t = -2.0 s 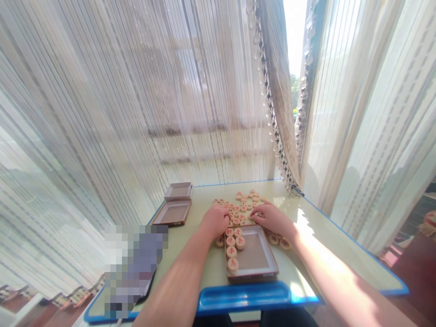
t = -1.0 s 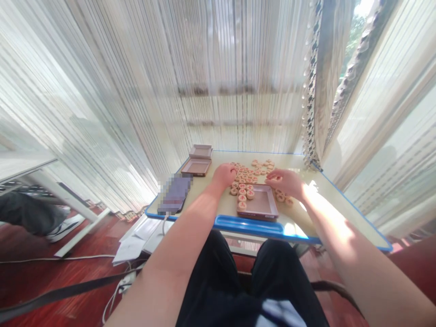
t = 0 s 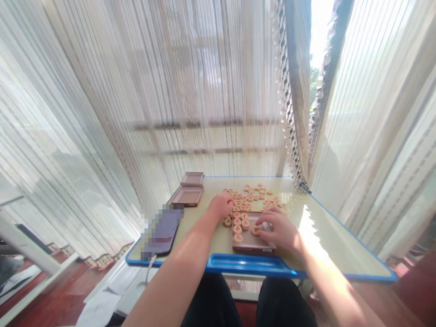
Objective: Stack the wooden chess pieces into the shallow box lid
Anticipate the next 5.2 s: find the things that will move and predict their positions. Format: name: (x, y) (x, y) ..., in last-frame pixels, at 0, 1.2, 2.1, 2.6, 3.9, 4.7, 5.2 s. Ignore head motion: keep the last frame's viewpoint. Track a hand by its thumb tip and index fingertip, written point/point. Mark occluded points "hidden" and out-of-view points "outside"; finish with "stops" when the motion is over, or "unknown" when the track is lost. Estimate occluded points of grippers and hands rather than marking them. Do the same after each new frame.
round wooden chess piece: (256, 231) (251, 231) (245, 232) stops

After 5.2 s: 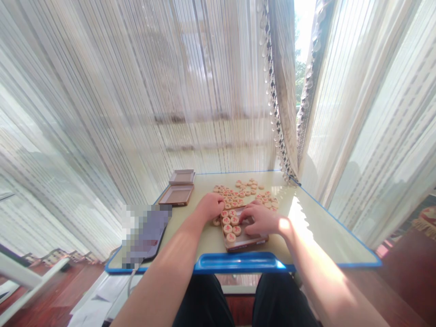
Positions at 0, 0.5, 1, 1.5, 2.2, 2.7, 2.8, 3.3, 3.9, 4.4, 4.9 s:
round wooden chess piece: hidden hidden hidden hidden (248, 198) (250, 200) (250, 200) (243, 206) (242, 218) (242, 220) (238, 228)
right hand: (247, 230)/(240, 224) (251, 207)/(244, 206) (256, 210)/(246, 209) (242, 201)/(239, 206) (252, 198)/(245, 196) (249, 199)/(248, 198) (249, 199)/(248, 197) (244, 207)/(241, 204) (244, 221)/(241, 218) (245, 224)/(240, 220) (240, 232)/(240, 229)

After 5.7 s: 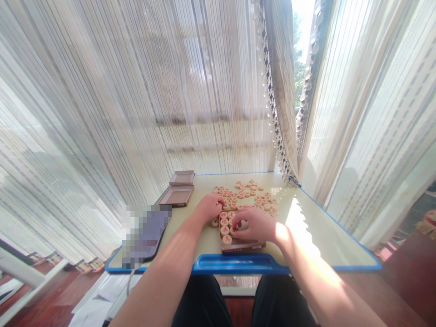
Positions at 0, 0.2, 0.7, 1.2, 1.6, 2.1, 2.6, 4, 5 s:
round wooden chess piece: hidden hidden hidden hidden hidden hidden hidden (246, 196) (243, 224)
right hand: (234, 234)/(235, 233) (234, 234)/(235, 232) (235, 233)/(237, 232) (236, 229)/(235, 226) (237, 207)/(232, 209) (241, 200)/(242, 210) (246, 196)/(244, 204) (246, 200)/(244, 194) (246, 226)/(240, 222)

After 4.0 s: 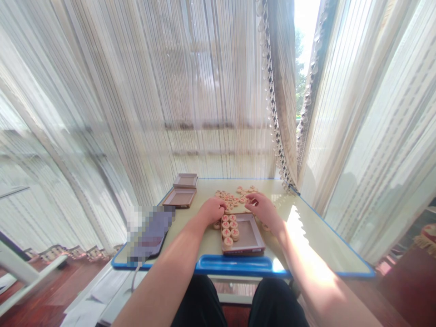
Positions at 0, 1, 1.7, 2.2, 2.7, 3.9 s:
round wooden chess piece: (247, 201) (244, 227) (243, 234) (243, 239) (242, 241) (239, 242)
right hand: (247, 204)/(245, 199) (246, 229)/(241, 225) (246, 236)/(242, 232) (248, 241)/(243, 236) (247, 241)/(243, 238) (245, 245)/(242, 238)

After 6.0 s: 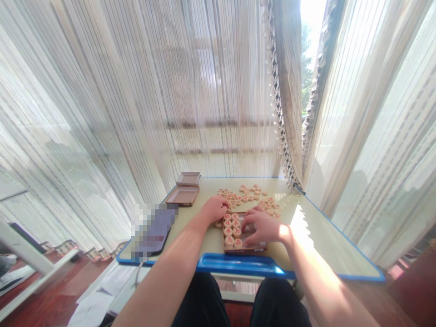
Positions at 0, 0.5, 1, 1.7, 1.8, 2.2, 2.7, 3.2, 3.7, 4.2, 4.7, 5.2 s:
round wooden chess piece: hidden hidden hidden (250, 198) (249, 197) (248, 211) (250, 218) (248, 222) (249, 222) (249, 223) (249, 224) (245, 230)
right hand: (245, 247)/(243, 232) (254, 208)/(247, 207) unknown

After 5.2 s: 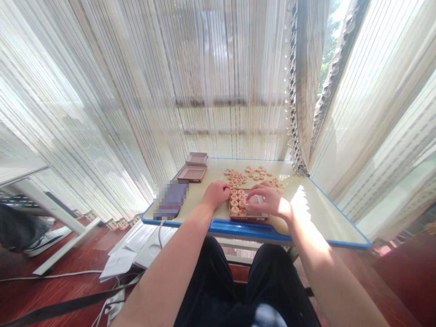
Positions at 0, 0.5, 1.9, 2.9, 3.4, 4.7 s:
round wooden chess piece: (247, 202) (244, 208) stops
right hand: (247, 205)/(247, 202) (244, 213)/(243, 207) (243, 213)/(242, 208) (244, 214)/(243, 209) (244, 213)/(243, 208) (261, 193)/(255, 188)

